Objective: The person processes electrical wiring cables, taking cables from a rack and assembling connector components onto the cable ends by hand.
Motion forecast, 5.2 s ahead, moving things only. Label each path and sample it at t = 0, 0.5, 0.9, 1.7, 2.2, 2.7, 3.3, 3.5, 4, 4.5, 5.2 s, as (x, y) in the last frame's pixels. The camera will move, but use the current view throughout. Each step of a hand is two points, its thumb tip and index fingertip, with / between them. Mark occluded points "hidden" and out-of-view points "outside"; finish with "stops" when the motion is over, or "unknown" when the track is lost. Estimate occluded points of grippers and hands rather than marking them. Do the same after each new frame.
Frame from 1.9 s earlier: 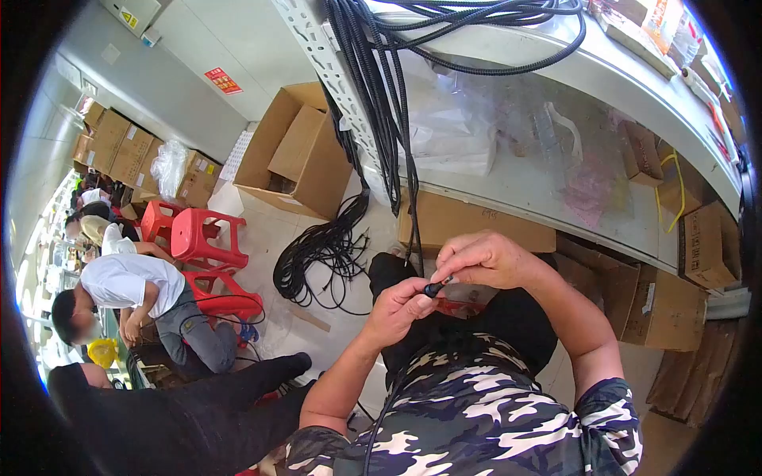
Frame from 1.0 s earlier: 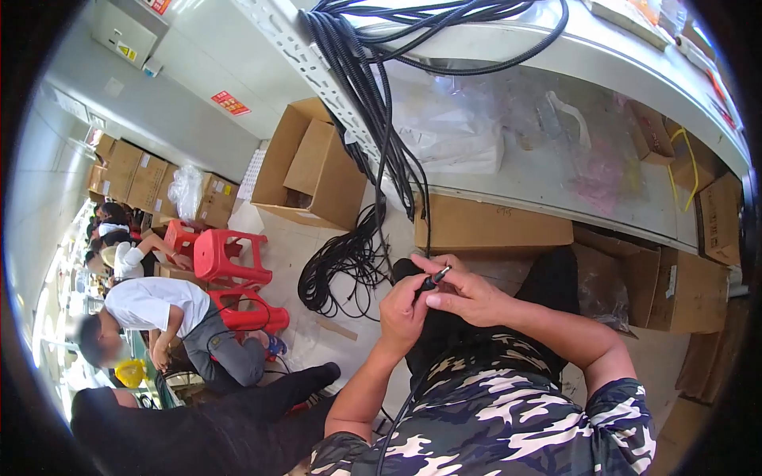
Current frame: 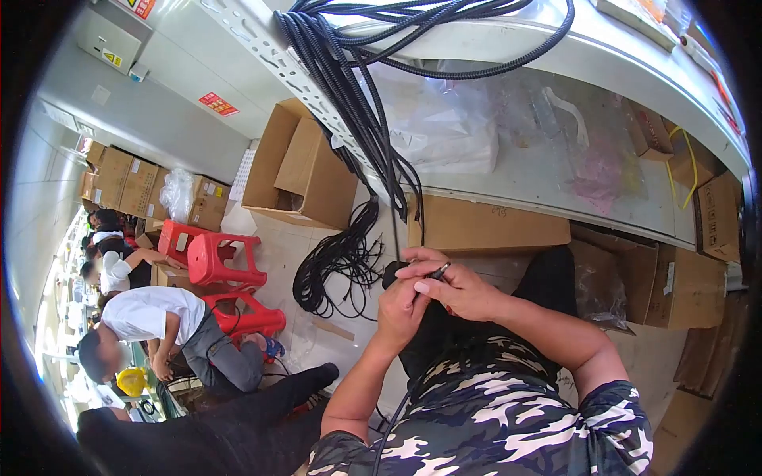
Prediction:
black corrugated cable: (429, 278) (433, 286) (422, 282) (410, 297) (424, 302) (408, 298) (449, 304) (449, 304) (452, 315) (466, 308) (450, 307)
black connector housing: hidden hidden hidden hidden hidden hidden (481, 291) (479, 293) (479, 306) (483, 306) (469, 306)
left hand: (429, 290)/(426, 277) (439, 295)/(442, 278) (421, 292)/(427, 268) (412, 306)/(413, 291) (422, 311)/(424, 296) (408, 306)/(413, 293) (455, 308)/(458, 296) (454, 307)/(457, 294) (460, 318)/(460, 302) (470, 317)/(473, 303) (456, 316)/(456, 300)
right hand: (423, 289)/(401, 267) (438, 295)/(420, 289) (434, 278)/(410, 249) outside outside (449, 207)/(435, 189) (490, 306)/(478, 287) (488, 296)/(478, 285) (472, 311)/(464, 293) (487, 312)/(483, 297) (473, 319)/(475, 302)

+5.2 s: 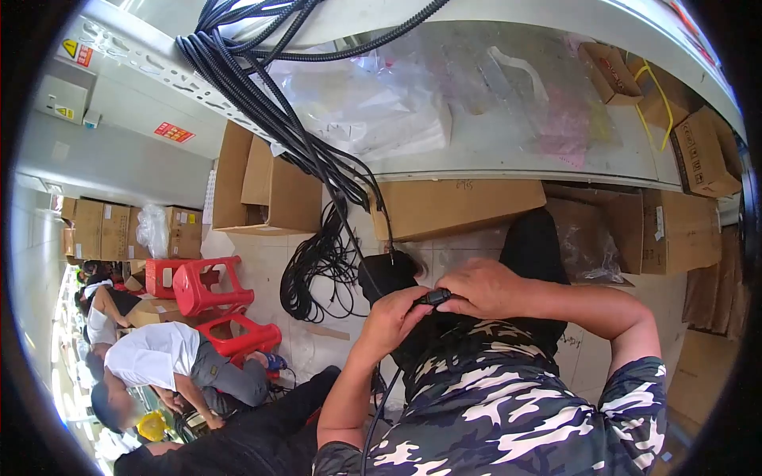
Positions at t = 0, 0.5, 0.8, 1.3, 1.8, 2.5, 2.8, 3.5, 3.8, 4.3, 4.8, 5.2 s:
black corrugated cable: (419, 301) (445, 301) (450, 314) (454, 316) (458, 310) (466, 306) (465, 305) (468, 301) (467, 298) (469, 296) (464, 299) (461, 299)
black connector housing: (439, 296) (457, 297) (464, 309) (468, 310) (471, 306) (480, 303) (479, 299) (481, 294) (480, 294) (481, 290) (478, 294) (474, 292)
left hand: (428, 309)/(425, 292) (449, 308)/(441, 302) (457, 321)/(451, 314) (460, 322)/(458, 313) (464, 316)/(457, 311) (465, 311)/(460, 303) (472, 312)/(468, 304) (477, 302)/(471, 291) (471, 302)/(464, 293) (473, 303)/(465, 298) (465, 312)/(460, 307) (461, 307)/(461, 292)
right hand: (446, 311)/(446, 291) (454, 296)/(463, 298) (465, 317)/(471, 299) (466, 321)/(475, 303) (472, 300)/(483, 312) (481, 309)/(484, 305) (479, 310)/(485, 292) (484, 306)/(488, 291) (477, 300)/(487, 294) (477, 288)/(485, 282) (476, 307)/(477, 295) (479, 299)/(482, 285)

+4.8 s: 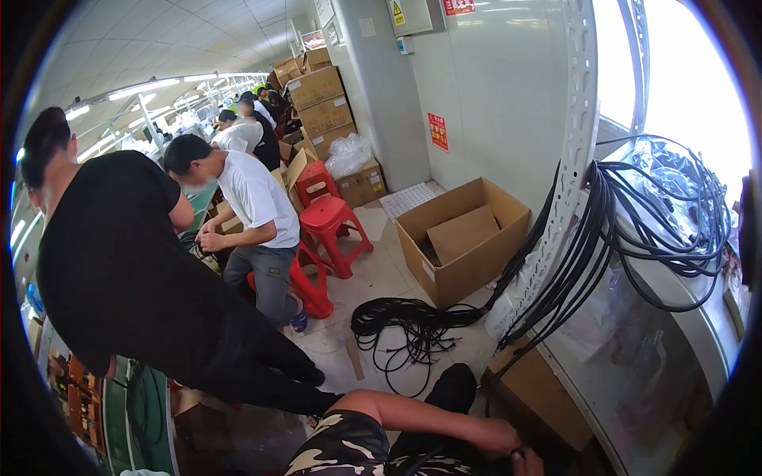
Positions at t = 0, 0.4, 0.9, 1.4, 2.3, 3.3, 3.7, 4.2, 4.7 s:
black corrugated cable: (510, 447) (513, 445) (573, 410) (740, 181) hidden hidden hidden hidden hidden
black connector housing: (519, 452) (525, 448) (604, 392) hidden hidden hidden hidden hidden hidden
black corrugated cable: hidden hidden hidden hidden (550, 331) (576, 457) (514, 416) (498, 398) (503, 350)
left hand: (500, 454)/(500, 449) (508, 449)/(517, 442) (563, 429)/(580, 416) (474, 369)/(481, 362) (483, 411)/(485, 405) (568, 466)/(583, 448) (518, 429)/(529, 422) (503, 403)/(510, 394) (503, 357)/(516, 355)
right hand: (513, 457)/(515, 453) (526, 453)/(529, 449) (522, 428)/(533, 416) unknown

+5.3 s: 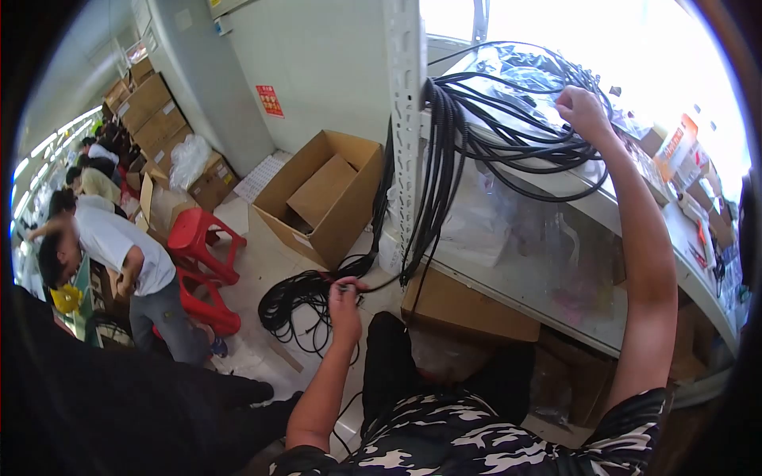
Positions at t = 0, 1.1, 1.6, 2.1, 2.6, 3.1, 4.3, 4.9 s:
black corrugated cable: (346, 288) (435, 248) (439, 338) hidden hidden hidden (397, 329) (400, 339)
left hand: (353, 287)/(355, 281) (448, 248)/(426, 232) (447, 348)/(445, 345) (444, 359)/(442, 361) (420, 362)/(419, 358) (398, 352)/(406, 345) (405, 359)/(407, 353) (410, 357)/(411, 352)
right hand: (561, 106)/(562, 106) (563, 107)/(557, 103) (561, 103)/(551, 97) (589, 177)/(601, 191) (613, 248)/(618, 254) (625, 311)/(628, 311) (559, 107)/(560, 108) (557, 105)/(558, 106)

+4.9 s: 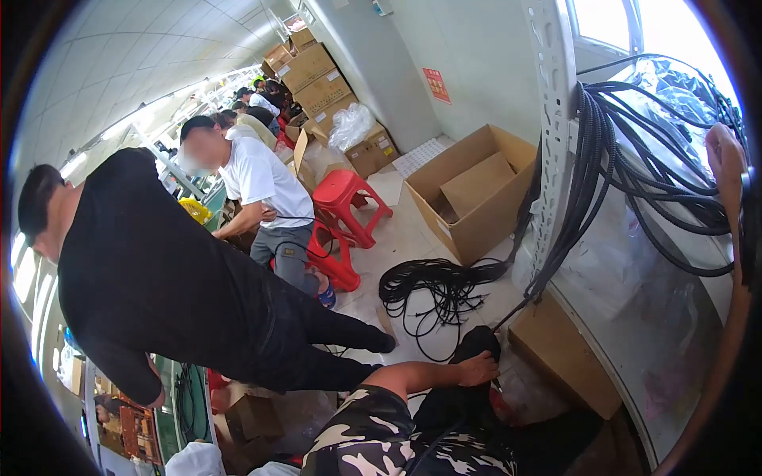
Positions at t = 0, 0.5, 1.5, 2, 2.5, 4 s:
black corrugated cable: (491, 357) (536, 369) (520, 394) (514, 354) (492, 338) (466, 383)
left hand: (489, 378)/(493, 374) (536, 376)/(534, 369) (520, 400)/(531, 388) (510, 363)/(516, 362) (489, 347)/(500, 345) (463, 386)/(479, 399)
right hand: (708, 143)/(710, 144) (715, 141)/(716, 142) (712, 145)/(713, 142) (713, 143)/(714, 148) (710, 182)/(707, 173) (491, 382)/(486, 376)

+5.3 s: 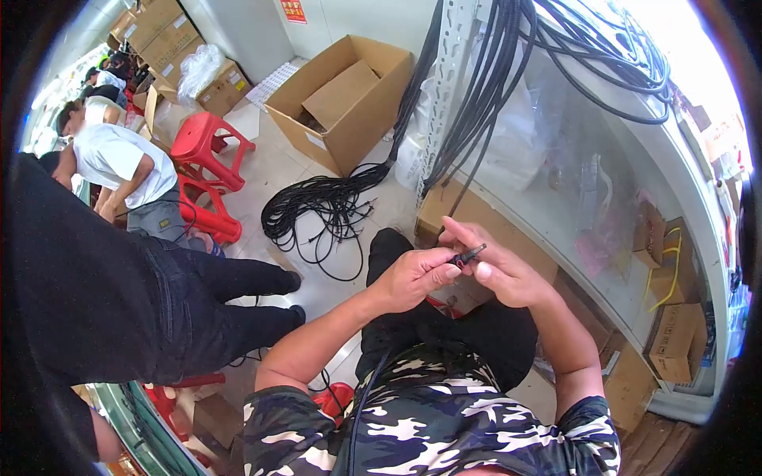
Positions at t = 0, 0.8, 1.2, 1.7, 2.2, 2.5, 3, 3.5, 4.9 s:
black corrugated cable: (455, 262) (453, 245) (452, 251) (454, 278) (468, 283) (464, 283) (461, 287) (467, 284) (474, 275)
small black connector nut: (461, 258) (455, 241) (456, 246) (450, 277) (464, 283) (464, 283) (463, 287) (472, 283) (480, 274)
left hand: (458, 270)/(464, 269) (452, 250)/(461, 260) (454, 258)/(458, 261) (451, 285)/(452, 284) (465, 291)/(466, 289) (465, 291)/(465, 289) (463, 293)/(462, 294) (469, 290)/(474, 299) (469, 283)/(470, 273)
right hand: (473, 270)/(447, 228) (464, 257)/(471, 249) (467, 259)/(471, 253) (490, 270)/(487, 267) (503, 270)/(495, 269) (502, 273)/(492, 274) (494, 276)/(485, 274) (490, 281)/(477, 273) (476, 277)/(462, 236)

